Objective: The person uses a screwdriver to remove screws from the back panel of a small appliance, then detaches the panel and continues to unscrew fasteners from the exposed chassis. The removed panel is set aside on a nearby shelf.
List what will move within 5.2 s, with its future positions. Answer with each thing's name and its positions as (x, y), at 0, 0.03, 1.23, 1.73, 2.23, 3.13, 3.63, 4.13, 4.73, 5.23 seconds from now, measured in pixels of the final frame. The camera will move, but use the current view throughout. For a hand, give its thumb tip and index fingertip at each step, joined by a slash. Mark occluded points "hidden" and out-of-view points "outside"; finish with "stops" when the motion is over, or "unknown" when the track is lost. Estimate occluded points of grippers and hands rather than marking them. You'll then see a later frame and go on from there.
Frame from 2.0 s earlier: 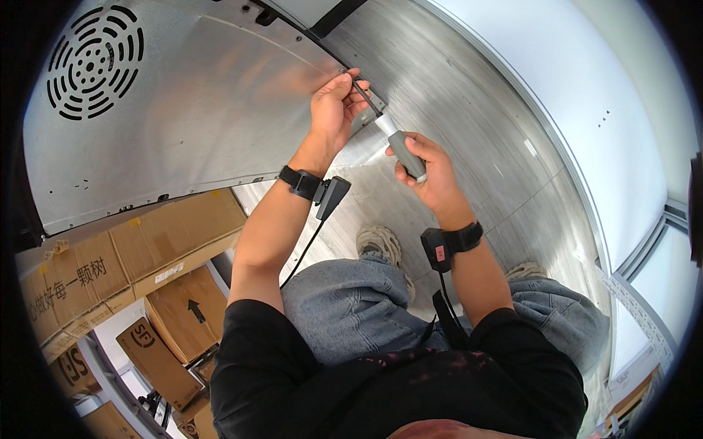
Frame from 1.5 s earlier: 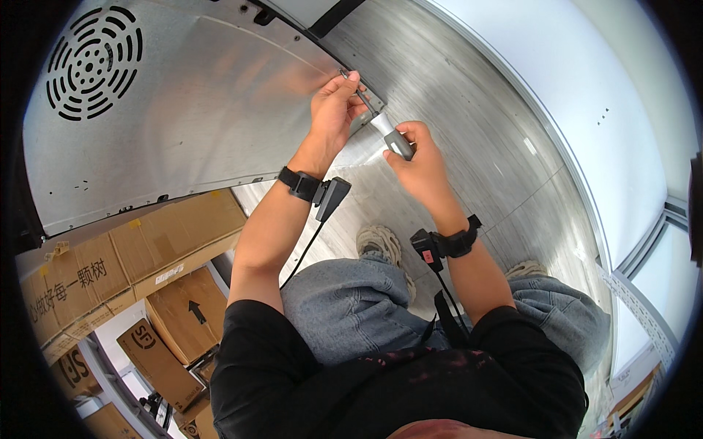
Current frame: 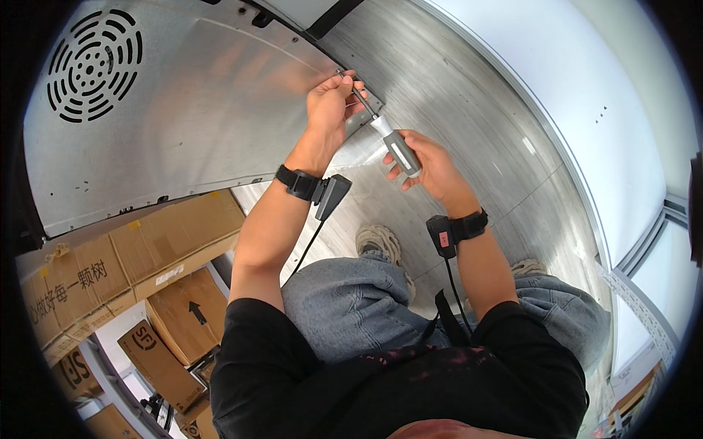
screwdriver with gray and white handle: (383, 127) (384, 126) (393, 129) (512, 155) (553, 194) (537, 166) (477, 152) (467, 137) (454, 128) (443, 132)
small metal screw: (338, 72) (338, 72) (359, 72) (628, 106) (654, 149) (644, 168) stops
small metal screw: hidden hidden hidden hidden hidden hidden hidden (445, 79) (429, 72) (420, 76)
left hand: (352, 76)/(356, 75) (352, 75)/(356, 75) (345, 75)/(359, 73) (512, 89)/(515, 93) (582, 120)/(581, 121) (552, 99)/(550, 100) (463, 102)/(472, 108) (445, 82)/(456, 85) (431, 73)/(442, 79) (429, 76)/(435, 83)
right hand: (399, 148)/(391, 138) (403, 146)/(392, 137) (400, 157)/(400, 137) (517, 175)/(512, 165) (551, 213)/(546, 203) (538, 185)/(533, 177) (484, 169)/(479, 165) (476, 154)/(470, 148) (458, 147)/(460, 141) (450, 149)/(446, 146)

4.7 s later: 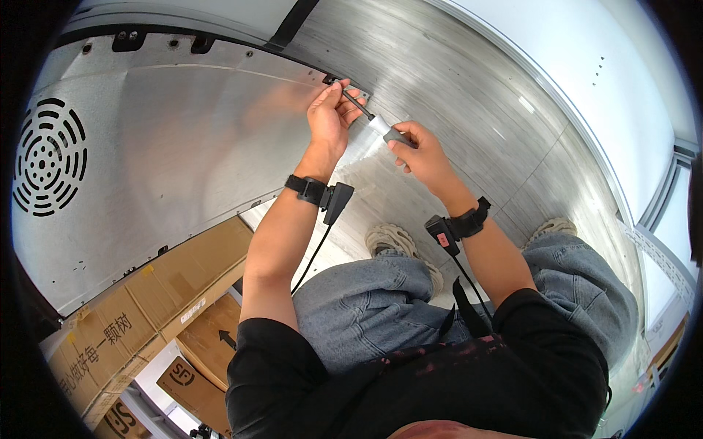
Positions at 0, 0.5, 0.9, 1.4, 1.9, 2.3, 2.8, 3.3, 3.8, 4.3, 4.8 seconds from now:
screwdriver with gray and white handle: (380, 125) (372, 134) (372, 134) (367, 141) (366, 141) (367, 141) (387, 140) (447, 125) (497, 97) (495, 99) (454, 103)
small metal screw: (335, 82) (328, 91) (324, 93) (321, 98) (320, 102) (318, 106) (329, 103) (446, 39) (473, 4) outside outside
left hand: (336, 84)/(349, 84) (335, 88)/(344, 91) (336, 93)/(342, 98) (324, 102)/(337, 98) (321, 102)/(334, 97) (323, 102)/(331, 99) (326, 102)/(340, 92) (413, 60)/(418, 59) (472, 11)/(476, 14) (469, 4)/(471, 4) (418, 28)/(426, 31)
right hand: (390, 143)/(392, 134) (384, 149)/(382, 143) (375, 158)/(383, 142) (378, 158)/(378, 147) (380, 157)/(378, 148) (388, 150)/(378, 153) (408, 148)/(395, 149) (466, 136)/(447, 137) (511, 109)/(491, 107) (508, 114)/(489, 110) (468, 115)/(452, 116)

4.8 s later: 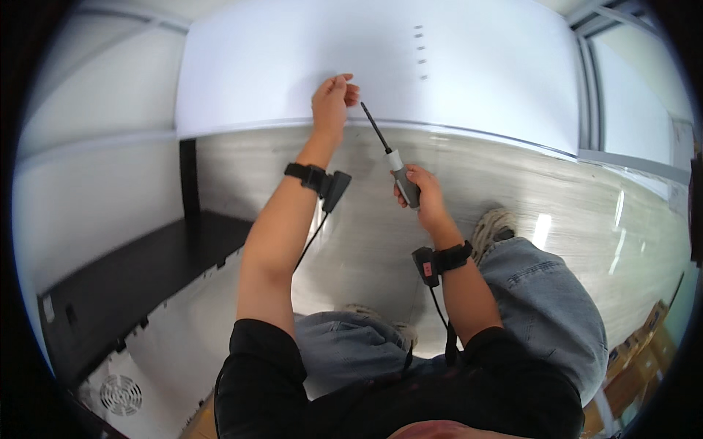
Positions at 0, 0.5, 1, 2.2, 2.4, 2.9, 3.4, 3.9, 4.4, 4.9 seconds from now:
screwdriver with gray and white handle: (394, 160) (319, 221) (307, 232) (304, 233) (305, 232) (301, 235) (303, 231) (301, 233) (302, 232) (300, 238)
left hand: (342, 78)/(351, 77) (277, 202)/(288, 192) (267, 217)/(268, 202) (265, 215)/(266, 207) (263, 217)/(264, 209) (262, 217)/(263, 211) (262, 217)/(262, 210) (259, 218)/(261, 213) stops
right hand: (411, 171)/(395, 174) (334, 227)/(332, 223) (326, 235)/(321, 231) (317, 250)/(317, 235) (320, 244)/(320, 234) (316, 248)/(316, 236) (318, 244)/(319, 229) (318, 245)/(314, 226) (321, 248)/(319, 227) (317, 246)/(314, 238)

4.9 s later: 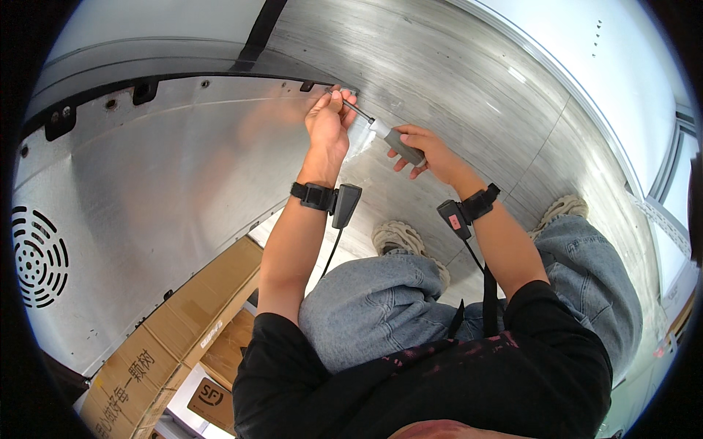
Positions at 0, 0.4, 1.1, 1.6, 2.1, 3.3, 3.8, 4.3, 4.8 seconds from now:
right hand: (399, 140)/(392, 136) (393, 153)/(397, 130) stops

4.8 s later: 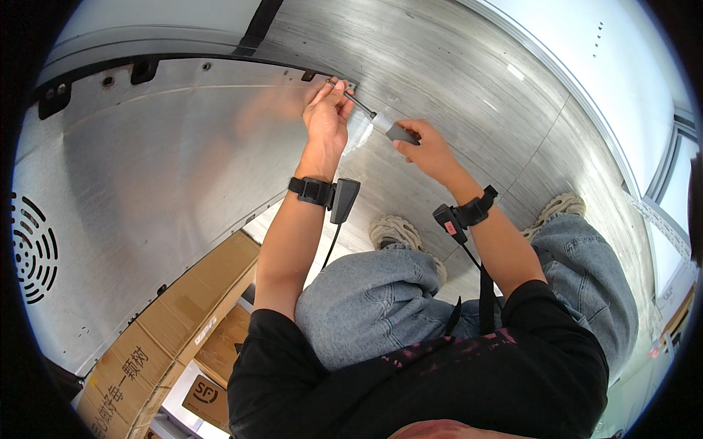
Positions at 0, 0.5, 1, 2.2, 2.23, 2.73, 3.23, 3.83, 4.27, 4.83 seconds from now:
left hand: (339, 83)/(337, 79) (338, 82)/(336, 80) (327, 81)/(335, 81) (325, 87)/(335, 80) (324, 86)/(334, 80) (325, 84)/(333, 79) (323, 85)/(332, 79) (324, 85)/(333, 81) (324, 85)/(335, 78) (327, 77)/(335, 81)
right hand: (394, 143)/(397, 122) (396, 139)/(400, 118) (394, 143)/(397, 126) (399, 135)/(394, 131) (399, 136)/(393, 130) (392, 144)/(393, 130) (395, 139)/(393, 132) (410, 121)/(399, 127) (399, 132)/(402, 127) (396, 141)/(404, 125)

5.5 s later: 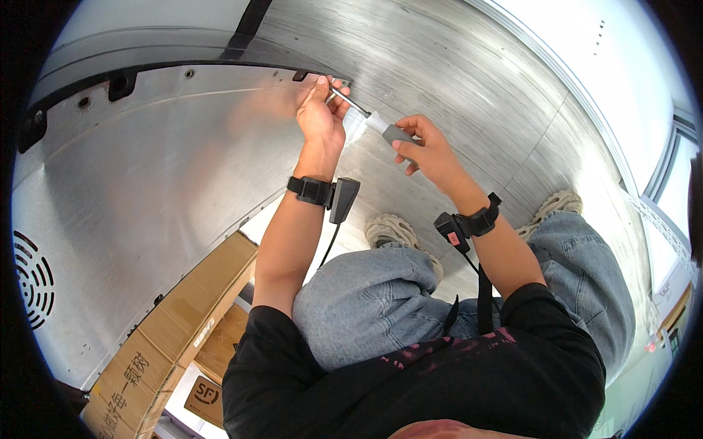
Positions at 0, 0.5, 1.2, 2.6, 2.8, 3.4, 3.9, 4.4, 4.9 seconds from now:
screwdriver with gray and white handle: (377, 123) (376, 125) (374, 126) (377, 121) (375, 124) (378, 123) (381, 127) (460, 111) (556, 142)
small metal screw: (327, 81) (324, 81) (322, 79) (322, 80) (322, 80) (320, 81) (324, 83) (410, 49) (572, 53)
left hand: (321, 78)/(332, 78) (319, 81)/(331, 78) (318, 82)/(330, 77) (320, 82)/(330, 77) (319, 83)/(330, 76) (318, 84)/(330, 75) (321, 85)/(331, 78) (406, 46)/(414, 44) (570, 54)/(565, 51)
right hand: (397, 139)/(394, 129) (392, 143)/(390, 135) (395, 139)/(386, 131) (392, 139)/(391, 127) (390, 142)/(389, 132) (393, 141)/(392, 128) (395, 148)/(394, 133) (473, 134)/(468, 119) (554, 160)/(553, 149)

